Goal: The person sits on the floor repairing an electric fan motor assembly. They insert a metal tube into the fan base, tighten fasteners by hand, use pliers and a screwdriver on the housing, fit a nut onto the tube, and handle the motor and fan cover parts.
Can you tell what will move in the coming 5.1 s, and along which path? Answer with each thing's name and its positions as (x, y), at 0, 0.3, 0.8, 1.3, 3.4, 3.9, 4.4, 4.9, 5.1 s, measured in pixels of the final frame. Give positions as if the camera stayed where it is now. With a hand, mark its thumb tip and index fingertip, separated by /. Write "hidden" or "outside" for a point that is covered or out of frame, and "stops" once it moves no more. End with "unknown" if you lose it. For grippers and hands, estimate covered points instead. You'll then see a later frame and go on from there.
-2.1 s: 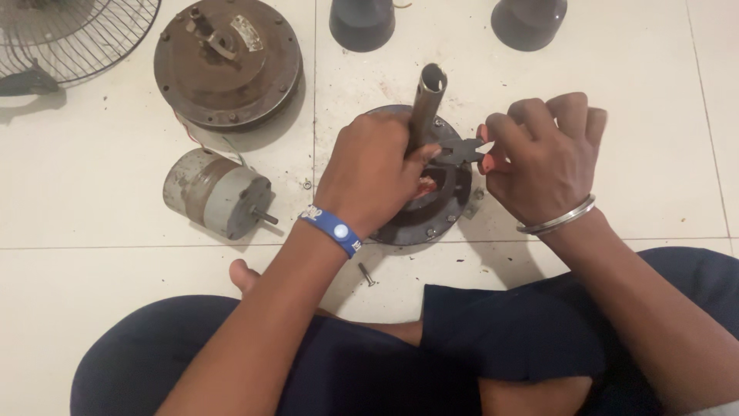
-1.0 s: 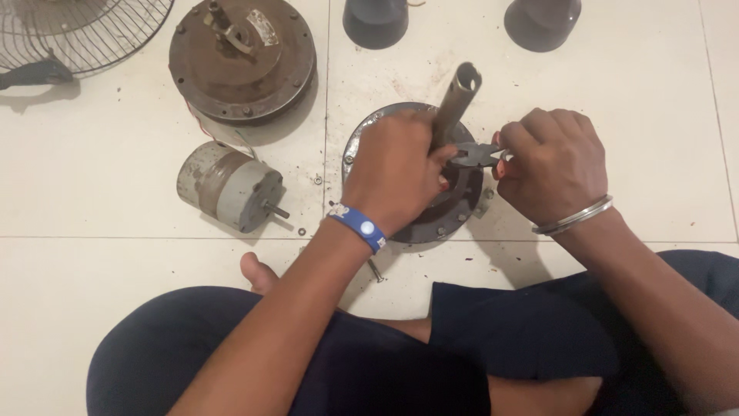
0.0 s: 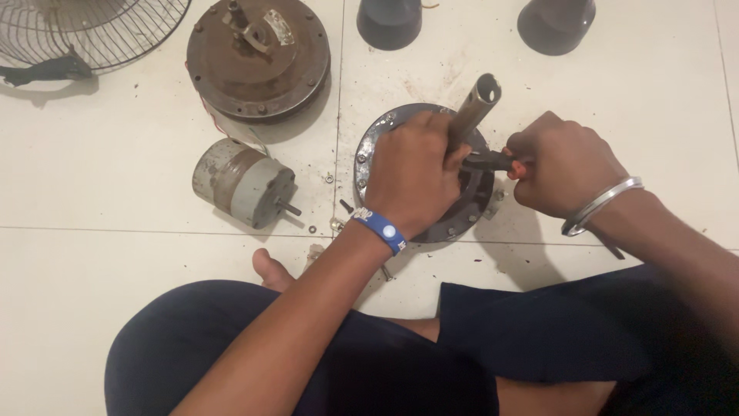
red-handled pliers: (503, 165) (510, 168) (512, 170) (543, 170) (528, 192) stops
grey cone-shaped fan canopy: (389, 20) (389, 20) (389, 20) (389, 20) (389, 20) (436, 51) (424, 48) (447, 31) (524, 29)
black fan motor with metal tube: (432, 178) (432, 179) (432, 180) (434, 180) (456, 185) (459, 185) (453, 185) stops
left hand: (461, 151)/(450, 135) (462, 151)/(450, 134) (465, 154)/(451, 136) (466, 153)/(445, 142) (487, 165)/(475, 152) (493, 165)/(480, 154) (489, 166)/(475, 155) (484, 161)/(469, 149) (483, 162)/(467, 147)
right hand: (524, 174)/(517, 163) (530, 176)/(532, 185) (513, 188)/(514, 194) (548, 196)/(551, 191) (420, 38)/outside (440, 30)/(450, 3) (431, 57)/outside (460, 40)/(486, 7) (553, 60)/(550, 60)

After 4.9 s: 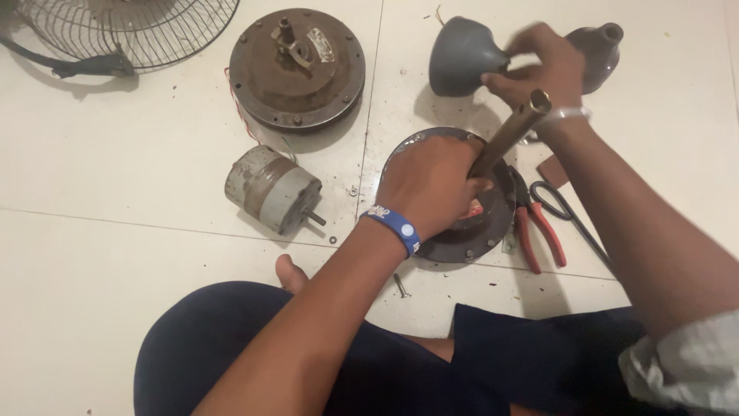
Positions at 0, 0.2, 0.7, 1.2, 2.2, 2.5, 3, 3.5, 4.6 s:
grey cone-shaped fan canopy: (466, 58) (538, 61) (630, 78) (645, 57) (656, 59) (646, 63) (647, 73) (643, 75) (687, 72)
left hand: (488, 184)/(475, 171) (487, 185)/(473, 169) (480, 183)/(469, 167) (482, 186)/(472, 172) (489, 181)/(478, 168) (495, 176)/(484, 152) (547, 152)/(547, 122) (550, 152)/(563, 109) (518, 159)/(531, 125)
right hand: (474, 65)/(501, 36) (562, 92)/(559, 91) (631, 149)/(595, 124) (651, 122)/(625, 102) (719, 132)/(655, 140) (702, 135)/(653, 136) (666, 159)/(653, 131) (596, 147)/(614, 129) (718, 125)/(704, 73)

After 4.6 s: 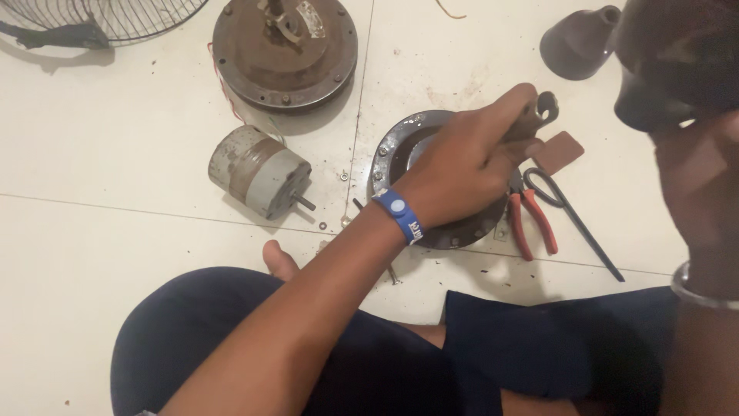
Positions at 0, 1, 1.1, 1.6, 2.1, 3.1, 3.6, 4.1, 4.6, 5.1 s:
grey cone-shaped fan canopy: (676, 64) (532, 130) (528, 130) (504, 149) (502, 142) (515, 122) (517, 119) (518, 116) (511, 115) (514, 121)
left hand: (508, 150)/(522, 116) (516, 181)/(507, 149) (518, 181)/(512, 142) (477, 195)/(488, 118) (424, 101)/(433, 74) (548, 149)/(536, 63) (552, 144)/(538, 60) (551, 148)/(538, 59) (547, 144)/(532, 58) (536, 151)/(516, 45)
right hand: (702, 119)/(691, 66) (535, 183)/(572, 61) (530, 184)/(556, 73) (502, 194)/(518, 94) (489, 185)/(509, 92) (492, 179)/(508, 93) (496, 176)/(513, 88) (494, 173)/(510, 87) (487, 172)/(497, 90) (472, 186)/(502, 79)

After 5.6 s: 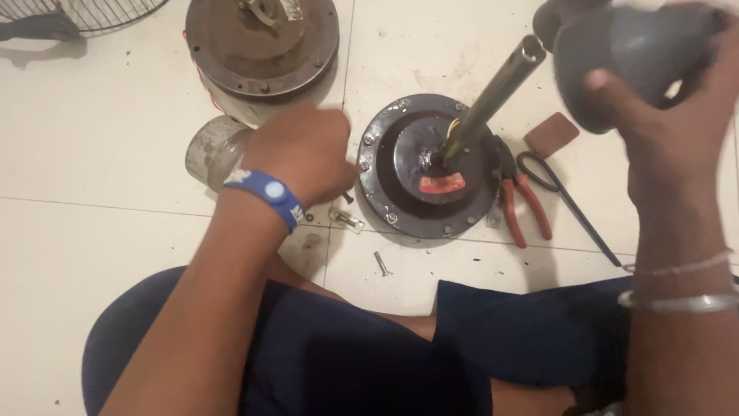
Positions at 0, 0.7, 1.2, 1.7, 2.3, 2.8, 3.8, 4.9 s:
black fan motor with metal tube: (428, 166) (428, 166) (428, 166) (428, 166) (428, 166) (428, 166) (428, 166) (423, 181)
translucent plastic ring clamp: (308, 245) hidden hidden (345, 208) (416, 93) (423, 69) (465, 96) (456, 113)
left hand: (339, 168)/(332, 151) (331, 221)/(323, 220) (328, 221)/(322, 218) (348, 187)/(335, 193) (392, 96)/(397, 78) (403, 93)/(403, 54) (453, 118)/(445, 98) (442, 138)/(436, 117)
right hand: (591, 97)/(649, 42) (528, 137)/(579, 91) (526, 136)/(570, 96) (572, 125)/(606, 86) (495, 188)/(507, 158) (483, 181)/(488, 155) (486, 183)/(487, 160) (434, 172)/(435, 157)

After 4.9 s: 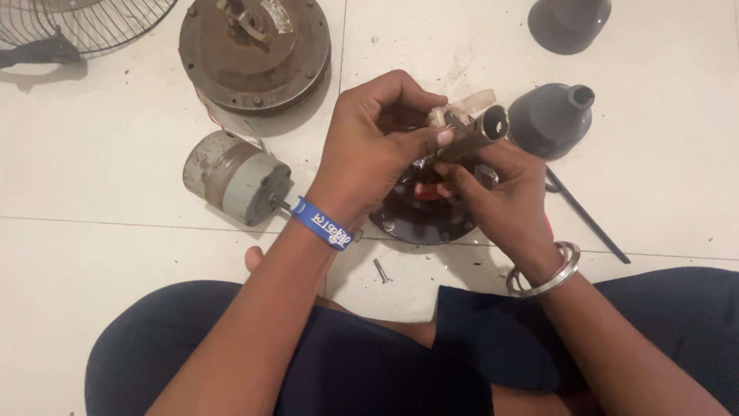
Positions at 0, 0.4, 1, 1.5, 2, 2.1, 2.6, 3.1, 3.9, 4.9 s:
black fan motor with metal tube: (430, 180) (435, 180) (448, 179) (452, 178) (449, 173) (451, 173) (461, 176) (460, 176) (455, 179) (443, 173)
translucent plastic ring clamp: (461, 110) (475, 119) (472, 116) (455, 120) (436, 104) (438, 105) (454, 101) (458, 104) (472, 123) (374, 167)
left hand: (447, 135)/(441, 114) (463, 149)/(452, 124) (483, 153)/(453, 130) (465, 150)/(439, 132) (447, 131)/(421, 120) (449, 130)/(421, 118) (467, 124)/(437, 113) (474, 130)/(440, 122) (471, 153)/(455, 135) (364, 156)/(362, 148)
right hand: (441, 169)/(441, 154) (455, 162)/(453, 147) (466, 157)/(461, 143) (470, 158)/(462, 142) (482, 146)/(463, 135) (484, 148)/(462, 137) (514, 145)/(502, 120) (501, 143)/(499, 122) (495, 149)/(508, 117) (485, 169)/(473, 145)

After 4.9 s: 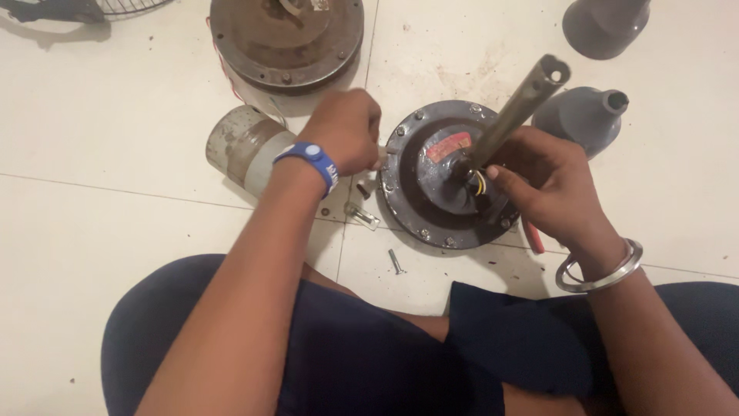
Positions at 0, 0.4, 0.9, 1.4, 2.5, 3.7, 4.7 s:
red-handled pliers: (533, 238) (533, 238) (533, 238) (533, 238) (508, 202) (511, 233) (496, 224)
black fan motor with metal tube: (450, 173) (447, 172) (443, 179) (439, 178) (435, 176) (439, 175) (441, 176)
translucent plastic ring clamp: (379, 162) (359, 152) (351, 153) (338, 154) stops
left hand: (370, 151)/(368, 142) (336, 146)/(341, 141) (436, 166)/(429, 147) (436, 165)/(432, 157) (429, 165)/(455, 148) (434, 163)/(444, 155) (437, 164)/(444, 153)
right hand: (490, 174)/(480, 148) (485, 172)/(475, 150) (470, 172)/(463, 149) (487, 160)/(482, 147) (499, 232)/(529, 204) (541, 291)/(499, 274) (523, 265)/(479, 237)

